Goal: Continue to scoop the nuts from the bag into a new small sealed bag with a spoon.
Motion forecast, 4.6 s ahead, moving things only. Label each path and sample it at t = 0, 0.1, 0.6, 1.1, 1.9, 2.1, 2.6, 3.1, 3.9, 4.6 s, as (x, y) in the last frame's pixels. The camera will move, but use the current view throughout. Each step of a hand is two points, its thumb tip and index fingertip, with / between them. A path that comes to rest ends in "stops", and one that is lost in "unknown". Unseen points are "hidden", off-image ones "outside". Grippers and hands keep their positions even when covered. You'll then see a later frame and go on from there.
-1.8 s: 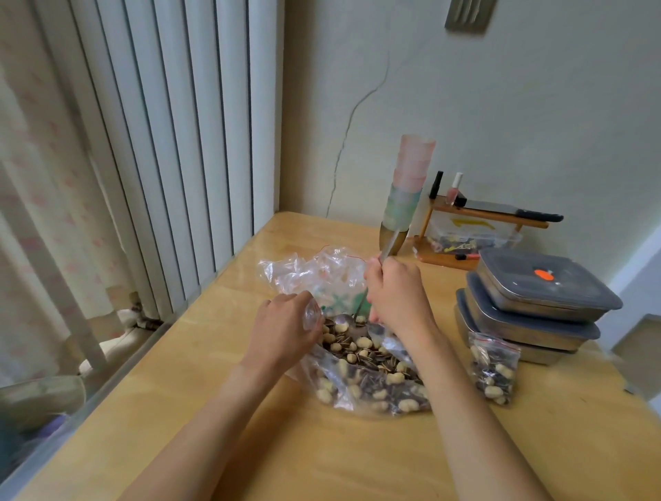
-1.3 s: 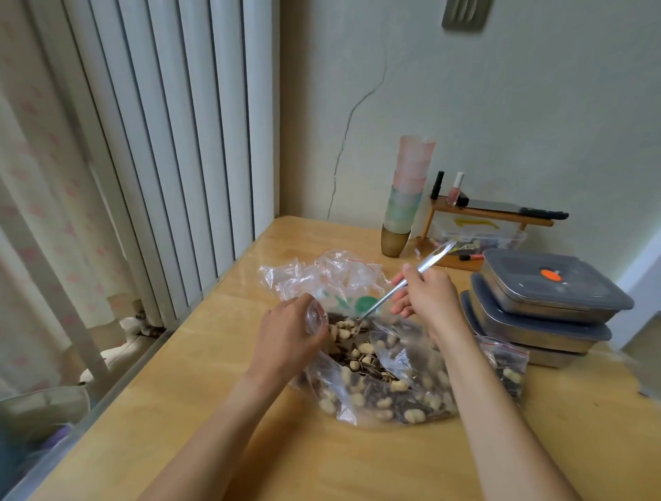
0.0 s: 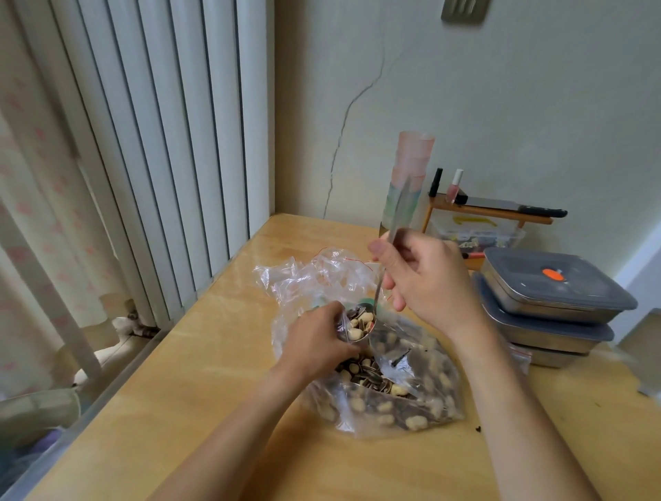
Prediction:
long metal spoon: (385, 263) (378, 264) (355, 242) (346, 221) (396, 287) (363, 299) (389, 304) (421, 277) (362, 232) (362, 214)
small clear zip bag: (344, 336) (346, 338) (344, 331) (342, 329) (334, 330) (331, 330) (325, 324) (326, 325) (350, 336) (345, 325)
left hand: (367, 342)/(343, 326) (370, 344)/(349, 327) (370, 337)/(352, 323) (365, 333)/(345, 317) (343, 337)/(329, 321) (342, 338)/(326, 321) (336, 327)/(321, 317) (337, 332)/(326, 318) (387, 352)/(347, 322) (356, 328)/(344, 303)
right hand: (375, 237)/(382, 261) (365, 242)/(374, 261) (338, 219)/(360, 235) (330, 200)/(354, 220) (396, 264)/(395, 288) (351, 281)/(360, 301) (396, 281)/(387, 302) (440, 244)/(423, 267) (351, 200)/(366, 230) (345, 184)/(367, 212)

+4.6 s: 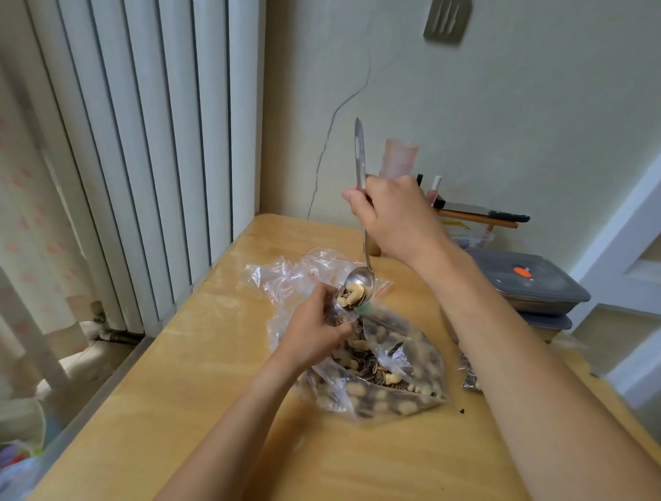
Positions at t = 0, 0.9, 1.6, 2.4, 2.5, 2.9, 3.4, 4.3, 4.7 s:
long metal spoon: (364, 215) (361, 220) (359, 228) (370, 272) (383, 274) (410, 274) (391, 291) (389, 249) (370, 229)
small clear zip bag: (341, 320) (339, 315) (336, 316) (328, 318) (332, 318) (340, 329) (333, 326) (340, 322) (338, 315)
left hand: (352, 322)/(340, 299) (351, 321)/(341, 297) (348, 321)/(339, 300) (332, 317)/(324, 300) (338, 320)/(333, 301) (343, 335)/(344, 312) (333, 327)/(330, 305) (356, 327)/(340, 300) (355, 320)/(338, 302)
right hand: (349, 187)/(368, 213) (345, 199)/(368, 220) (340, 203)/(359, 224) (360, 251)/(367, 273) (369, 255)/(376, 276) (392, 259)/(399, 275) (383, 269)/(380, 290) (380, 224)/(377, 248) (353, 212)/(363, 225)

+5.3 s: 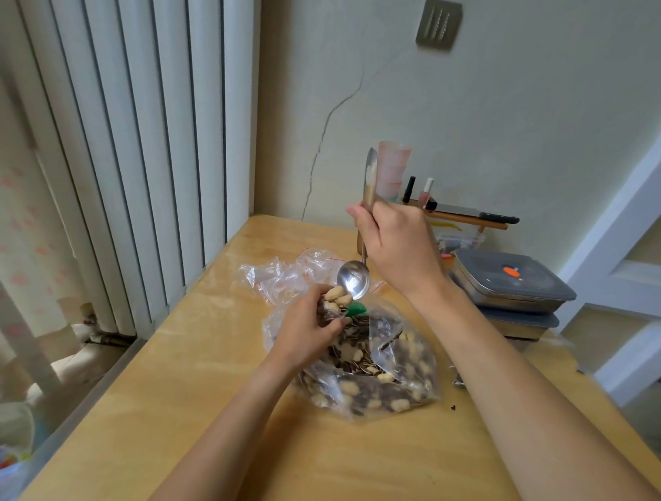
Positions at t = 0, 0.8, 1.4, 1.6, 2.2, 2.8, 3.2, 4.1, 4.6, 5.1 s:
long metal spoon: (367, 223) (381, 268) (369, 313) (368, 324) stops
small clear zip bag: (333, 312) (327, 313) (332, 312) (335, 312) (335, 317) (335, 318) (339, 322) (339, 328) (340, 327) (414, 341)
left hand: (345, 317)/(337, 291) (339, 315)/(330, 297) (346, 311)/(341, 303) (347, 311)/(344, 301) (348, 310)/(342, 303) (337, 305)/(334, 294) (328, 302)/(326, 306) (333, 307)/(333, 313) (335, 303)/(334, 309) (415, 317)/(400, 323)
right hand: (357, 204)/(364, 222) (380, 226)/(381, 253) (363, 297)/(373, 327) (353, 292)/(357, 311) (353, 306)/(347, 310) (353, 291)/(341, 291) (353, 306)/(353, 306) (343, 302)/(342, 304) (341, 306)/(343, 303) (421, 321)/(426, 326)

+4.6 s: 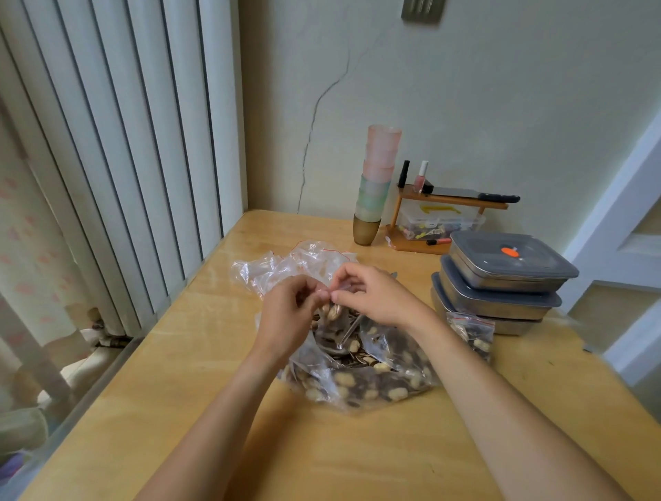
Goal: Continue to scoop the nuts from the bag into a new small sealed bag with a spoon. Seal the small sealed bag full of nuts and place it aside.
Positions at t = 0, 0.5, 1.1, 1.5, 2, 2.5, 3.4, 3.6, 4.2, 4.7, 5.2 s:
small clear zip bag: (333, 318) (409, 329) (497, 351) (505, 350) stops
large plastic bag of nuts: (351, 348) (351, 348) (351, 348) (351, 348) (351, 348) (332, 341) (339, 350) stops
left hand: (326, 294)/(325, 300) (408, 304)/(393, 311) (472, 327)/(472, 336) (451, 335)/(463, 336) (328, 292)/(336, 281) (264, 288)/(262, 289) (347, 290)/(338, 266) (330, 273)/(335, 252) (340, 289)/(332, 248) (335, 277)/(320, 259) (347, 286)/(326, 263)
right hand: (332, 297)/(334, 294) (415, 308)/(420, 312) (505, 336)/(510, 338) (504, 330)/(516, 324) (429, 295)/(425, 304) (367, 285)/(363, 284) (342, 250)/(342, 270) (347, 254)/(366, 279) (336, 256)/(333, 271) (334, 268)/(344, 270) (329, 254)/(325, 275)

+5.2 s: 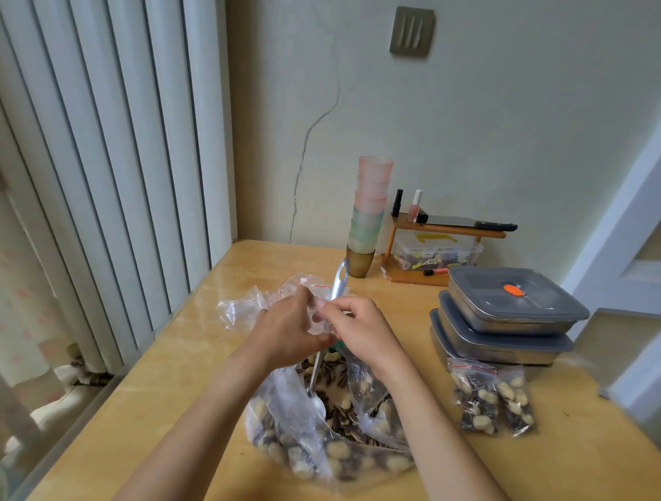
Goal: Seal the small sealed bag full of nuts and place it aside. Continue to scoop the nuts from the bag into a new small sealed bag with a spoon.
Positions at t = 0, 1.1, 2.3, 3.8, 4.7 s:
long metal spoon: (324, 341) (324, 341) (383, 304) (364, 312) (357, 331)
small clear zip bag: (318, 314) (316, 318) (309, 349) (309, 323) (293, 359)
large plastic bag of nuts: (330, 406) (330, 406) (345, 397) (325, 376) (312, 379)
left hand: (338, 332)/(315, 306) (336, 330)/(318, 317) (301, 351)/(291, 340) (302, 328)/(293, 313) (275, 361)/(282, 356)
right hand: (318, 298)/(314, 321) (317, 308)/(316, 324) (377, 276)/(380, 293) (367, 297)/(367, 306) (381, 311)/(368, 322)

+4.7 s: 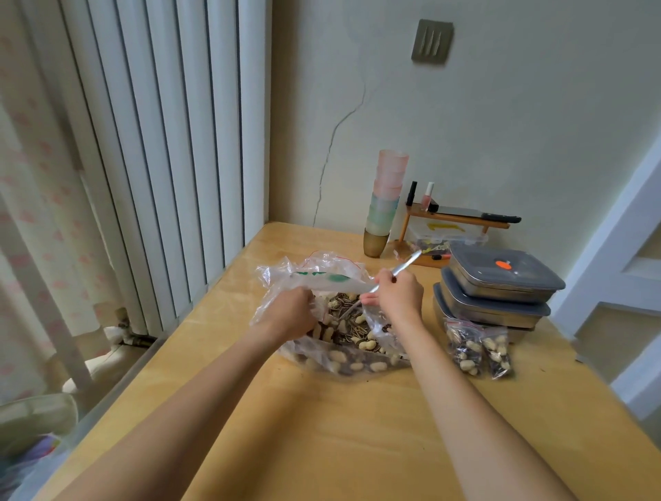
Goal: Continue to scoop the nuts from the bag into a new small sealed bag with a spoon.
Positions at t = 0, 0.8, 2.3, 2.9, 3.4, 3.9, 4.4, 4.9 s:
long metal spoon: (370, 293) (399, 272) (378, 254) (362, 241) (361, 245) (364, 237) (359, 240) (366, 260)
small clear zip bag: (318, 308) (340, 308) (340, 314) (342, 310) (342, 308) (341, 306) (339, 305) (330, 304)
left hand: (304, 308)/(309, 306) (342, 322)/(332, 306) (358, 319)/(349, 297) (355, 315)/(342, 299) (356, 315)/(335, 310) (354, 313)/(339, 295) (354, 311)/(333, 306) (336, 302)/(324, 299)
right hand: (390, 273)/(380, 282) (420, 247)/(407, 260) (380, 224)/(380, 246) (358, 213)/(361, 229) (360, 215)/(365, 234) (365, 209)/(366, 229) (357, 211)/(362, 232) (361, 235)/(363, 250)

